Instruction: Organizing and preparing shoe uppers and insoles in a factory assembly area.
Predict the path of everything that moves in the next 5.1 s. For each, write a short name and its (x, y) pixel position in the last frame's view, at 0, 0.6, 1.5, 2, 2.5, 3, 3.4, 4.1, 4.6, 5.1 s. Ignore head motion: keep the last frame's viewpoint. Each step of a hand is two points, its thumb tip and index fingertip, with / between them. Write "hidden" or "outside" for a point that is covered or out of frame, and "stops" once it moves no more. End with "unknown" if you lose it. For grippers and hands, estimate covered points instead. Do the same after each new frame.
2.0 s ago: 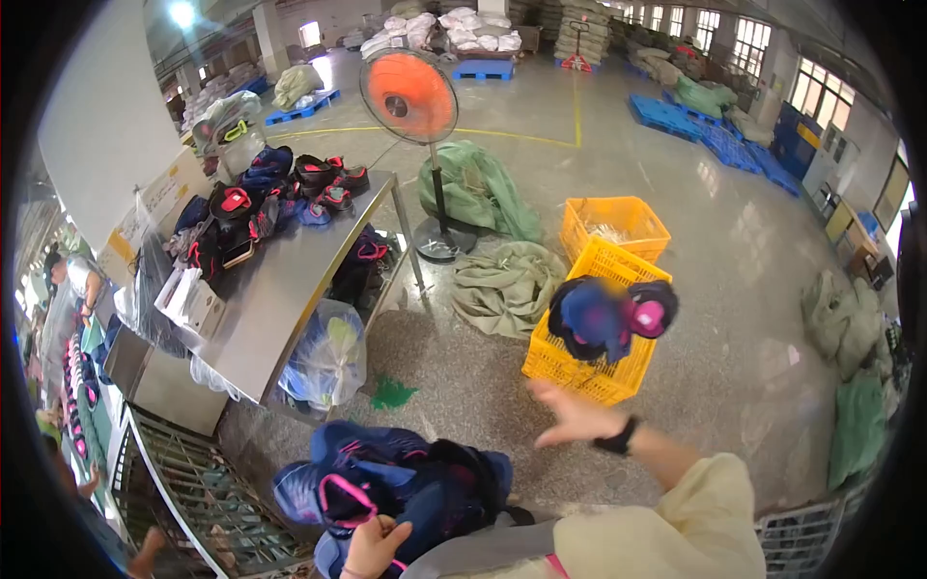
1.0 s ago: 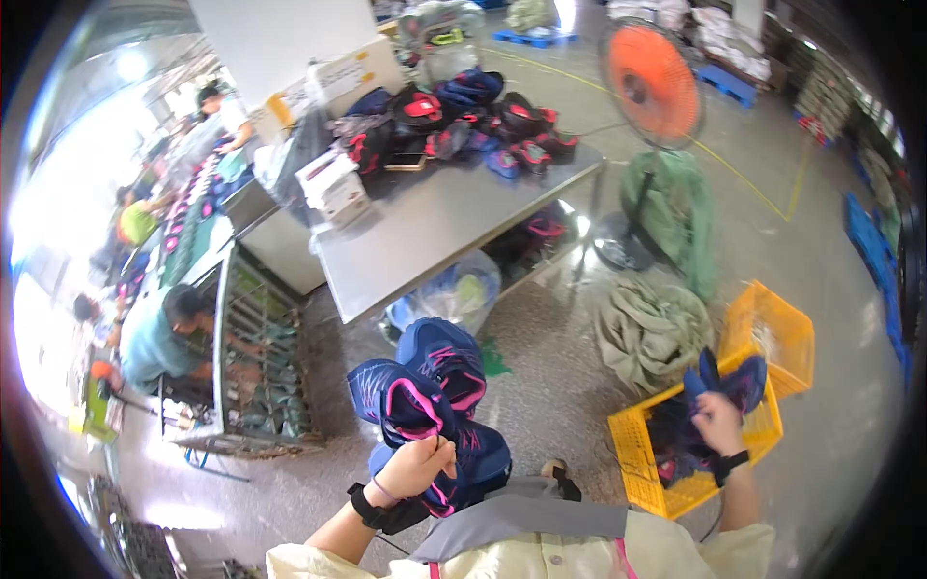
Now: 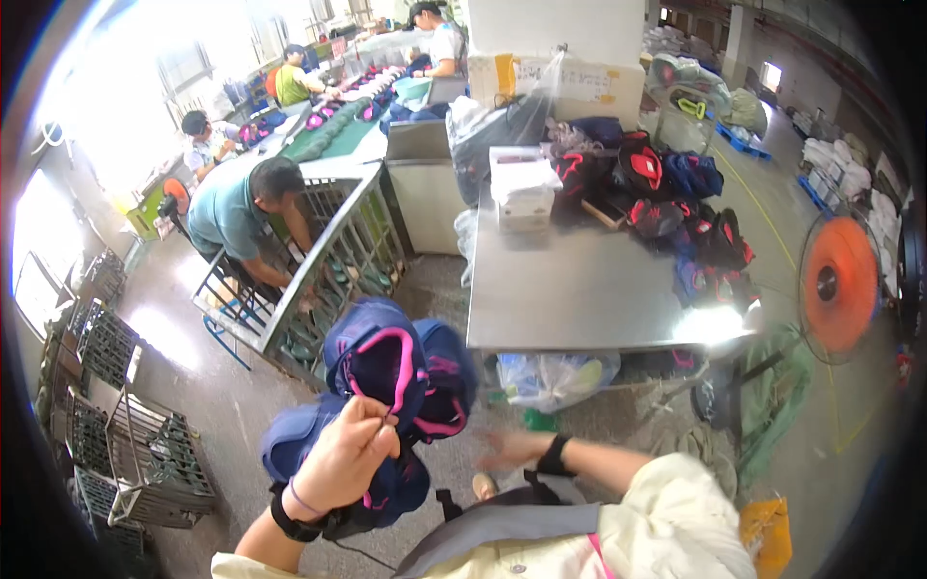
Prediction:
stack of navy and pink shoe uppers: (369, 379) (510, 245) (519, 248) (513, 251) (522, 268) (516, 266) (517, 252) (520, 245) (535, 246) (537, 260)
stack of navy and pink shoe uppers: (439, 384) (425, 313) (589, 232) (568, 229) (592, 259) (602, 263) (606, 241) (615, 246) (636, 246) (626, 243)
left hand: (393, 439)/(394, 453) (622, 337)/(601, 339) (564, 315)/(556, 279) (528, 303)/(509, 267) (515, 347)/(507, 328) (512, 347)/(503, 330) (491, 285)/(484, 286) (563, 254)/(564, 235) (539, 251)/(534, 246) (556, 261)/(557, 260)
right hand: (480, 466)/(479, 431) (497, 381)/(474, 369) (607, 332)/(588, 316) (597, 335)/(593, 312) (618, 349)/(616, 344) (640, 338)/(638, 336) (609, 296)/(592, 275) (565, 221)/(548, 205) (638, 239)/(645, 234) (592, 247)/(590, 245)

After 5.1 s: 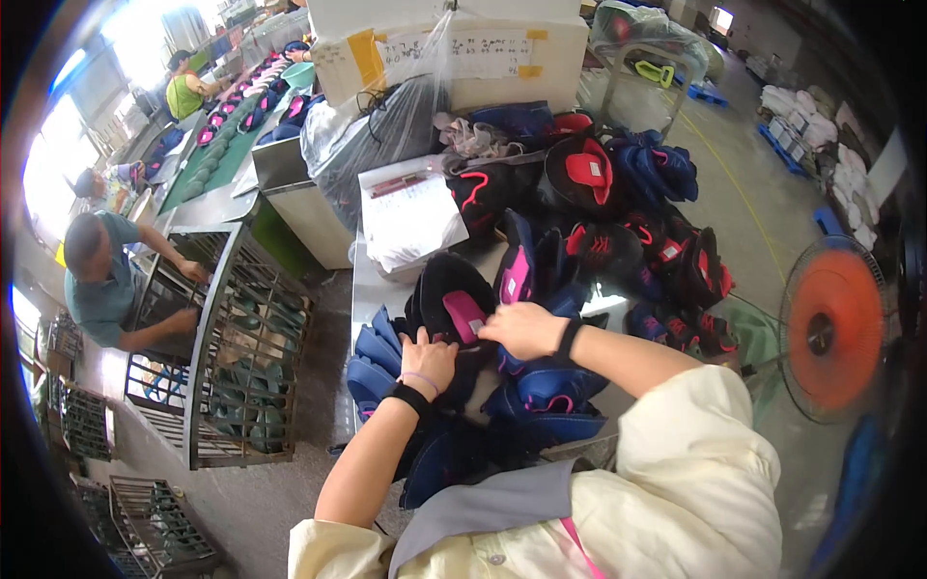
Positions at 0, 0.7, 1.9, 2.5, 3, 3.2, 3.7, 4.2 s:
stack of navy and pink shoe uppers: (420, 362) (420, 365) (412, 361) (408, 359) (411, 359) (414, 358) (423, 361) (437, 339)
black cord: hidden hidden (495, 258) (657, 203) hidden hidden hidden hidden
left hand: (447, 357)/(452, 348) (447, 363)/(445, 363) (454, 364)/(440, 350) (414, 305)/(403, 310) (414, 302)/(412, 303) (419, 311)/(420, 307) (426, 330)/(430, 317) (422, 300)/(424, 304)
right hand: (498, 335)/(495, 328) (466, 348)/(469, 345) (528, 228)/(513, 256) (695, 174)/(682, 166) (520, 295)/(517, 276) (416, 330)/(415, 324) (419, 285)/(420, 300) (429, 451)/(411, 402)

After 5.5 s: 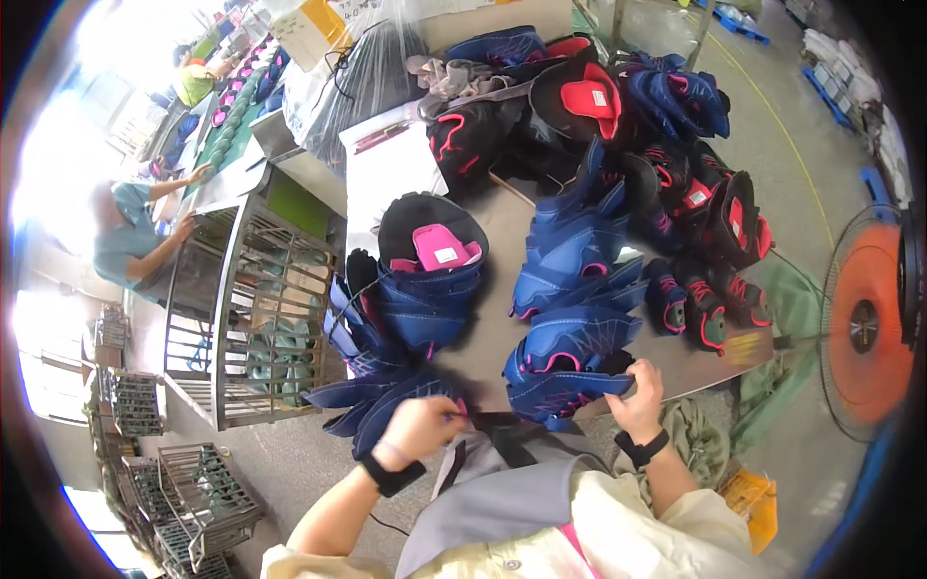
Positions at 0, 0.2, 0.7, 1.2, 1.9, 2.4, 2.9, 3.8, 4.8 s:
stack of navy and pink shoe uppers: (577, 297) (576, 292) (583, 306) (584, 247) (236, 478) (231, 428) (219, 322) (183, 180) (318, 86)
left hand: (464, 428)/(461, 397) (383, 320)/(348, 291) (589, 276)/(561, 224) (554, 277)/(504, 202) (227, 474)/(225, 456) (216, 450)/(219, 426) (187, 375)/(181, 340) (176, 206)/(179, 189) (242, 77)/(249, 65)
right hand: (610, 387)/(628, 375) (606, 387)/(628, 368) (587, 392)/(604, 371) (591, 383)/(627, 320) (267, 511)/(263, 447) (306, 488)/(297, 432) (341, 438)/(339, 397) (215, 190)/(216, 157) (336, 78)/(338, 61)

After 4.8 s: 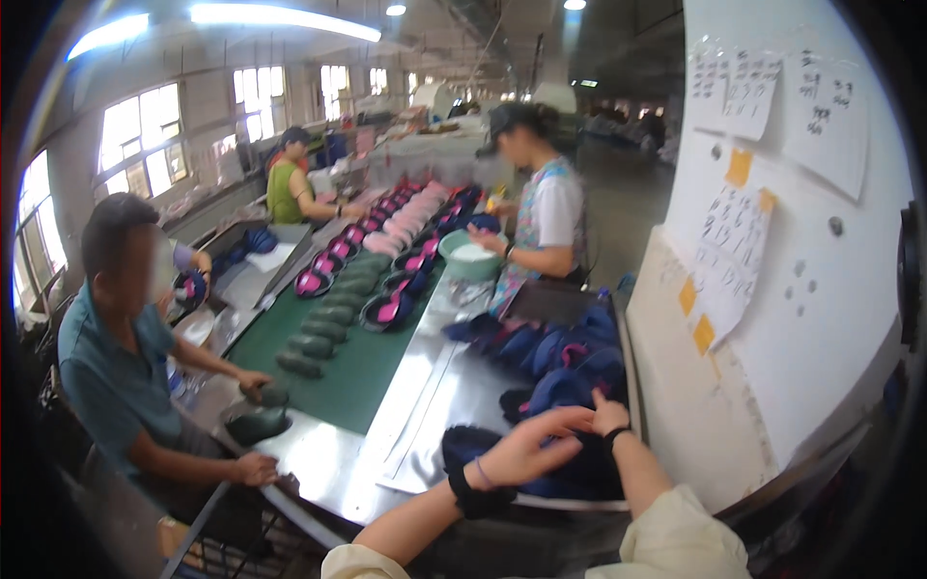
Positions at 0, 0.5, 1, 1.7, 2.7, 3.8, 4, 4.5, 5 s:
stack of navy and pink shoe uppers: (558, 420) (531, 439) stops
right hand: (590, 422)/(594, 391) (563, 515)/(584, 461) unknown

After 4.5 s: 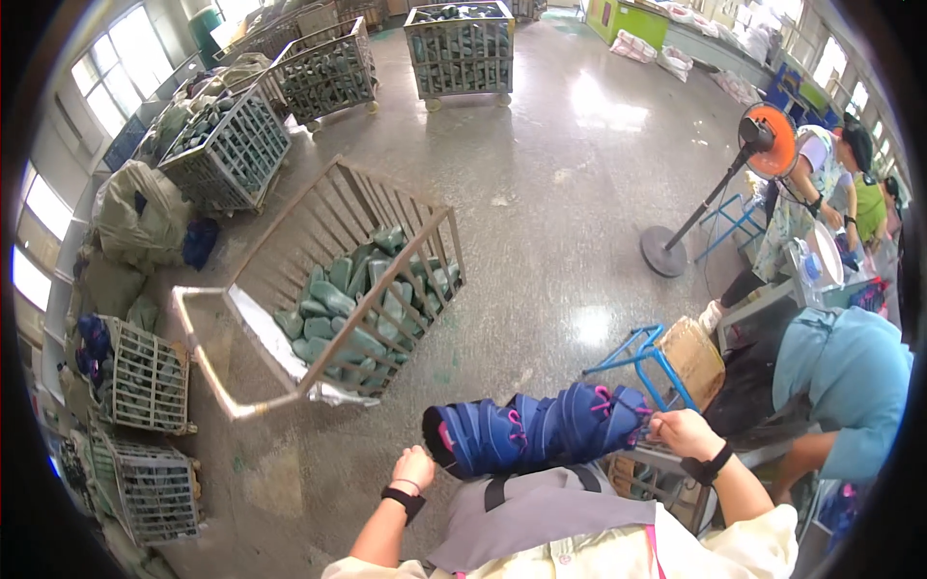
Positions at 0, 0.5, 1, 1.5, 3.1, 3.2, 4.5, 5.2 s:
stack of navy and pink shoe uppers: (533, 431) (563, 242) (592, 142) (613, 117) (801, 141) (805, 146) (839, 219) (837, 224)
black cord: (647, 417) (659, 214) (664, 125) (667, 111) hidden hidden (832, 192) (832, 128)
left hand: (430, 459)/(426, 462) (495, 229)/(498, 238) (526, 148)/(529, 153) (572, 119)/(579, 125) (786, 123)/(791, 125) (792, 129)/(796, 131) (829, 200)/(833, 205) (818, 151)/(823, 154)
right hand: (656, 427)/(659, 434) (657, 257)/(654, 263) (678, 148)/(679, 151) (669, 130)/(669, 127) (804, 150)/(811, 156) (806, 154)/(813, 160) (826, 209)/(825, 207) (810, 125)/(809, 127)

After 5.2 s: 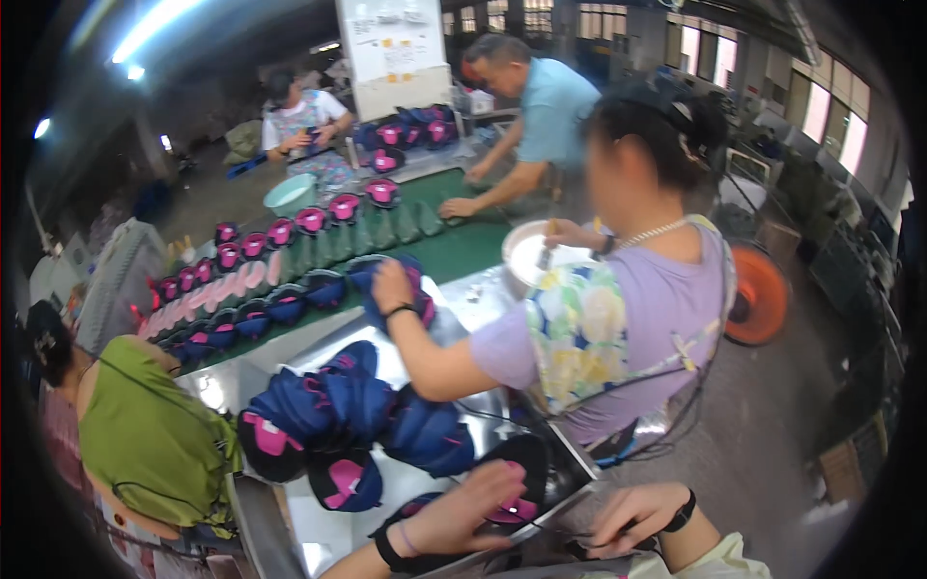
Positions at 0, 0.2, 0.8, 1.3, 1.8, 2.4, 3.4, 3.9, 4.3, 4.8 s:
black cord: (558, 533) (675, 514) (816, 439) (829, 388) (824, 311) (781, 248) (686, 151) (655, 124) (619, 111) (587, 104)
left hand: (504, 528)/(519, 484) (568, 545)/(587, 522) (833, 417)/(835, 416) (836, 380)/(836, 385) (825, 314)/(826, 312) (788, 249)/(786, 244) (688, 150)/(686, 153) (656, 120)/(656, 119) (618, 108)/(617, 109) (583, 102)/(573, 99)
right hand: (627, 548)/(618, 550) (781, 477)/(773, 485) (804, 474)/(811, 456) (823, 402)/(820, 403) (826, 316)/(823, 320) (779, 251)/(775, 255) (692, 164)/(685, 159) (656, 128)/(648, 128) (621, 112)/(617, 115) (589, 104)/(590, 106)

